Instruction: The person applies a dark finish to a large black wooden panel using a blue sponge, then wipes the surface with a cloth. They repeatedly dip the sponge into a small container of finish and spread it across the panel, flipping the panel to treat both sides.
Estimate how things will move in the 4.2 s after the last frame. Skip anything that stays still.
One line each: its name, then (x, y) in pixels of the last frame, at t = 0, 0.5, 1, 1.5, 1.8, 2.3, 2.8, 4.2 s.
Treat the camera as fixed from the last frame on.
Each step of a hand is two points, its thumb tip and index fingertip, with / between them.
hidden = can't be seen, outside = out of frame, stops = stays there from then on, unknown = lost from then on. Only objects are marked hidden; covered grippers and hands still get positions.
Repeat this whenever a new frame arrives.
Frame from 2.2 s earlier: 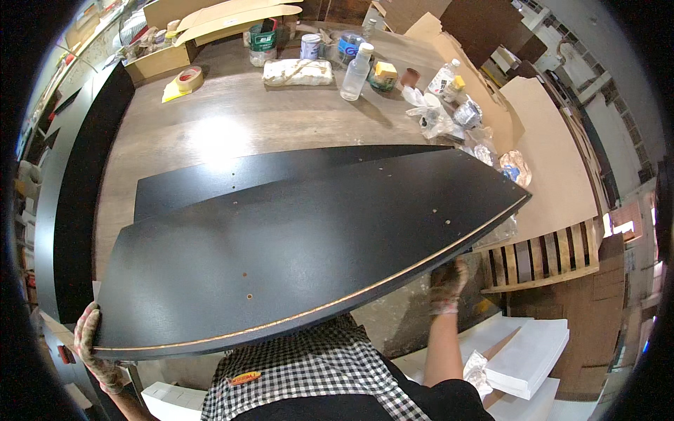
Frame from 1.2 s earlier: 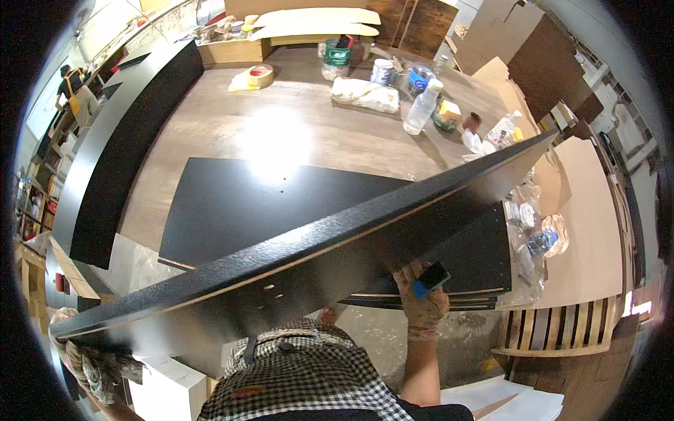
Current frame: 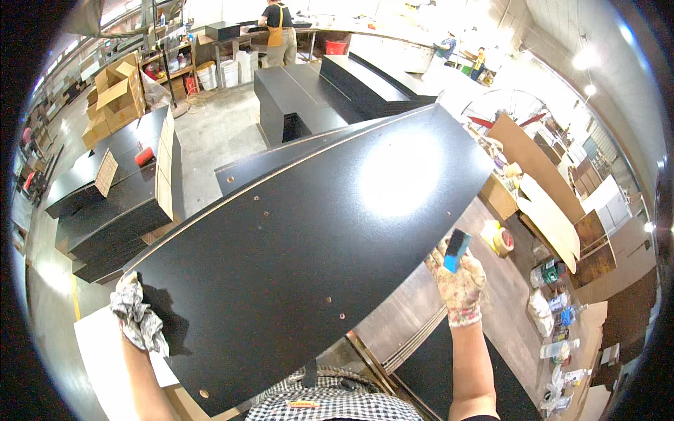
black wooden panel: (311, 247) (340, 198) (349, 193) (349, 190) (341, 193) (568, 325) stops
stained crumpled cloth: (139, 316) (180, 235) (223, 215) (233, 208) (231, 207) (193, 198) (414, 386) (435, 391)
blue sanding sponge: (456, 249) (437, 195) (447, 180) (446, 170) (442, 168) (445, 227) (495, 348) (492, 360)
left hand: (129, 272)/(134, 273) (161, 206)/(175, 203) (221, 181)/(220, 193) (223, 186)/(220, 190) (214, 186)/(213, 183) (192, 169)/(199, 170) (429, 360)/(428, 361) (441, 378)/(439, 376)
right hand: (468, 259)/(452, 238) (446, 199)/(437, 196) (452, 180)/(449, 181) (452, 166)/(446, 171) (448, 166)/(442, 168) (450, 230)/(442, 219) (491, 353)/(498, 344) (490, 365)/(497, 358)

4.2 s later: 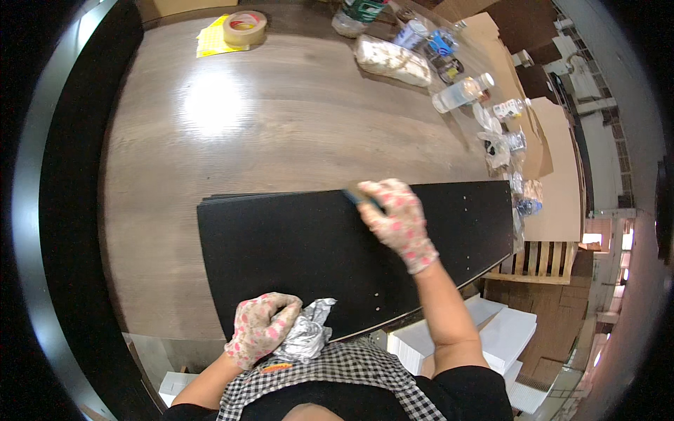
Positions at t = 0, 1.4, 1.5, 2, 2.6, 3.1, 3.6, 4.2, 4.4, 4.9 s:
stained crumpled cloth: (307, 332) (428, 266) (427, 267) (426, 267) (443, 259) (445, 258) (440, 255) (449, 265) stops
blue sanding sponge: (360, 197) (510, 184) (493, 190) (508, 204) (514, 232) (515, 254) (505, 260) (507, 230) (502, 184) (510, 264)
left hand: (298, 310)/(295, 305) (420, 244)/(417, 246) (420, 243)/(416, 246) (422, 238)/(417, 244) (444, 230)/(438, 234) (451, 228)/(441, 233) (447, 225)/(439, 229) (451, 238)/(445, 241) (450, 242)/(446, 243) (451, 236)/(447, 241)
right hand: (363, 205)/(366, 188) (507, 184)/(512, 178) (495, 197)/(498, 188) (506, 208)/(508, 199) (513, 241)/(517, 228) (513, 262)/(519, 251) (496, 272)/(508, 262) (507, 238)/(510, 228) (503, 193)/(503, 182) (506, 273)/(516, 261)

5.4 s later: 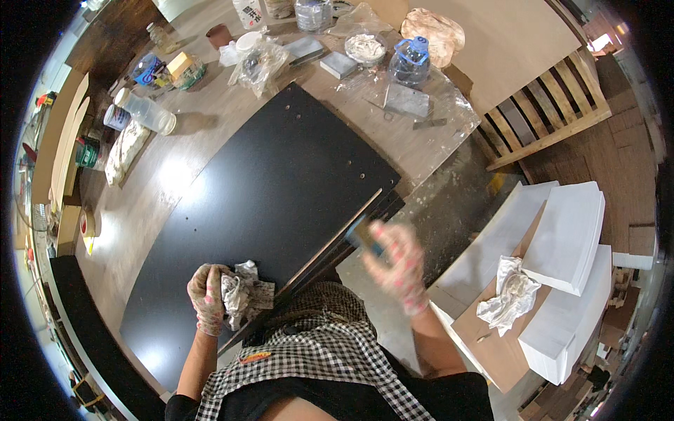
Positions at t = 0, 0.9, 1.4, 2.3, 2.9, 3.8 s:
black wooden panel: (247, 216) (238, 231) stops
stained crumpled cloth: (244, 293) (234, 384) (246, 380) (217, 394) (212, 390) (263, 356)
blue sanding sponge: (364, 236) (241, 343) (227, 351) (173, 391) (184, 376) (359, 229)
left hand: (214, 267)/(224, 273) (213, 366)/(220, 370) (229, 363)/(233, 367) (201, 380)/(207, 379) (196, 377)/(201, 373) (249, 347)/(250, 338)
right hand: (365, 249)/(377, 217) (250, 348)/(238, 339) (240, 361)/(223, 350) (182, 396)/(168, 392) (199, 387)/(186, 379) (359, 235)/(357, 221)

